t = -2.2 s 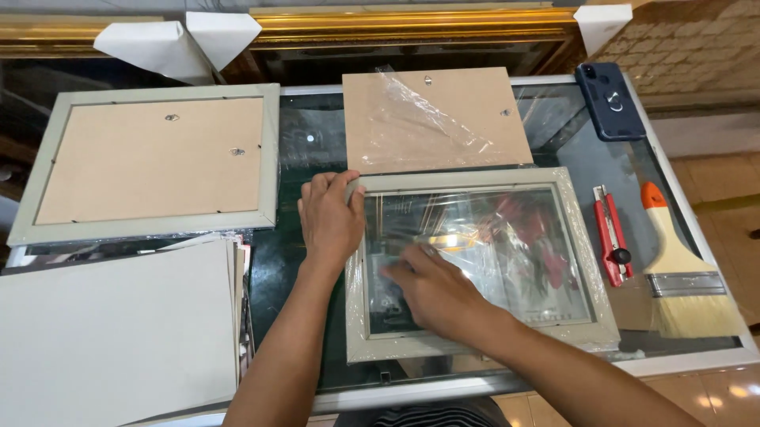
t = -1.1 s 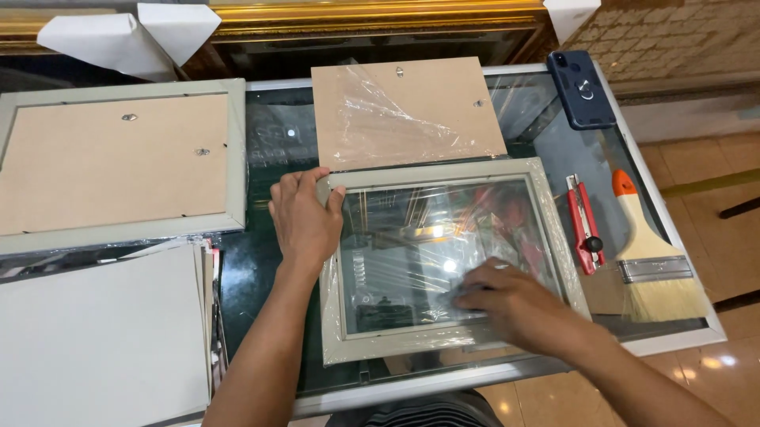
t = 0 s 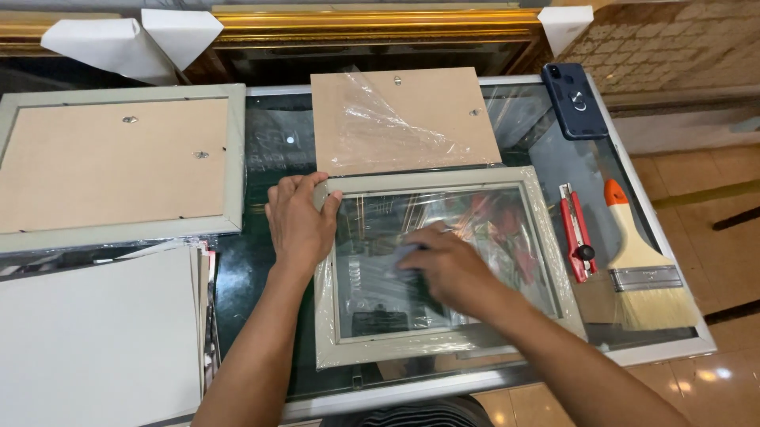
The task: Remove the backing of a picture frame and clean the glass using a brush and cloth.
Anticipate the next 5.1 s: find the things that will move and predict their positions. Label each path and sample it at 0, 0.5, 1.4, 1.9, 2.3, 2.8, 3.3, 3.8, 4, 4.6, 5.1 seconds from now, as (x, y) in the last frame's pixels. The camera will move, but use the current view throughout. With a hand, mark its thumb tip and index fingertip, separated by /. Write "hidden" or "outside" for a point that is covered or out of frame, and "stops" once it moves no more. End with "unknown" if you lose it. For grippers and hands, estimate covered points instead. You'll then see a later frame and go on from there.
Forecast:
small grey-blue cloth: (407, 257) (361, 247) (342, 216) (376, 277) (395, 222) (362, 227) (351, 206) (356, 197) (364, 207) (400, 207) (424, 201)
left hand: (335, 197)/(326, 180) (336, 195)/(325, 180) (323, 185)/(329, 179) (318, 177)/(312, 169) (425, 247)/(401, 225) (369, 208)/(359, 189) (356, 230)/(354, 203) (359, 210)/(345, 198) (356, 230)/(348, 204) (399, 228)/(388, 195) (413, 221)/(408, 190)
right hand: (422, 261)/(405, 269) (379, 248)/(367, 252) (352, 213)/(344, 210) (397, 277)/(383, 258) (405, 215)/(403, 204) (472, 211)/(461, 192) (526, 189)/(536, 168) (527, 187)/(528, 162) stops

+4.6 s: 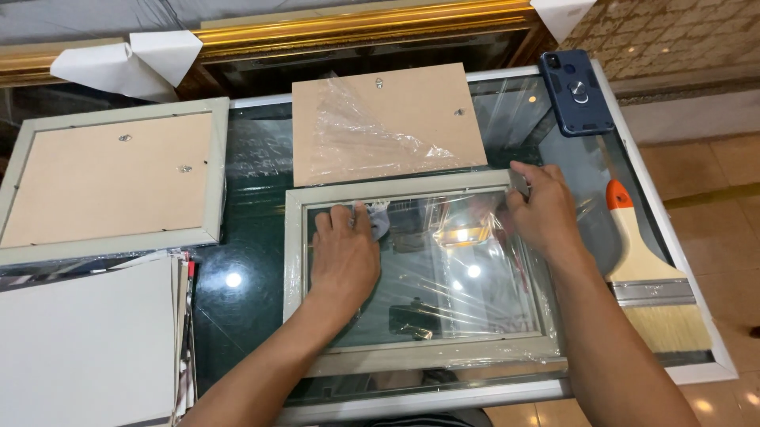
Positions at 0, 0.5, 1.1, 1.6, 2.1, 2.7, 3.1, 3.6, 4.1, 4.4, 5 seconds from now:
small grey-blue cloth: (373, 219) (397, 213) (478, 216) (502, 226) (449, 328) (369, 279) (469, 260) (313, 243) (435, 220) (307, 230) (323, 235)
left hand: (371, 241)/(360, 207) (384, 234)/(380, 201) (468, 230)/(459, 208) (490, 232)/(500, 225) (423, 322)/(463, 328) (375, 288)/(369, 272) (322, 221)/(327, 212) (300, 199)/(302, 194) (298, 202)/(299, 199) (297, 200)/(298, 200) (304, 203)/(298, 198)
right hand: (513, 195)/(513, 166) (511, 195)/(517, 165) (506, 198)/(512, 170) (508, 196)/(514, 171) (516, 195)/(518, 170) (400, 312)/(388, 257) (485, 277)/(469, 240) (341, 267)/(333, 241) (444, 242)/(440, 219) (325, 233)/(316, 223) (338, 245)/(323, 228)

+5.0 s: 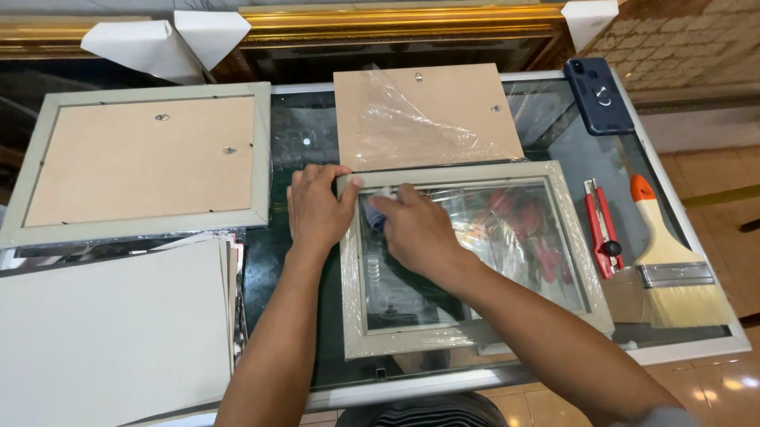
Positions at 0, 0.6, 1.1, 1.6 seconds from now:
small grey-blue cloth: (376, 212) (531, 191) (554, 298) (443, 268)
right hand: (392, 223)/(375, 206) (544, 208)/(529, 190) (573, 298)/(540, 288) (467, 281)/(445, 263)

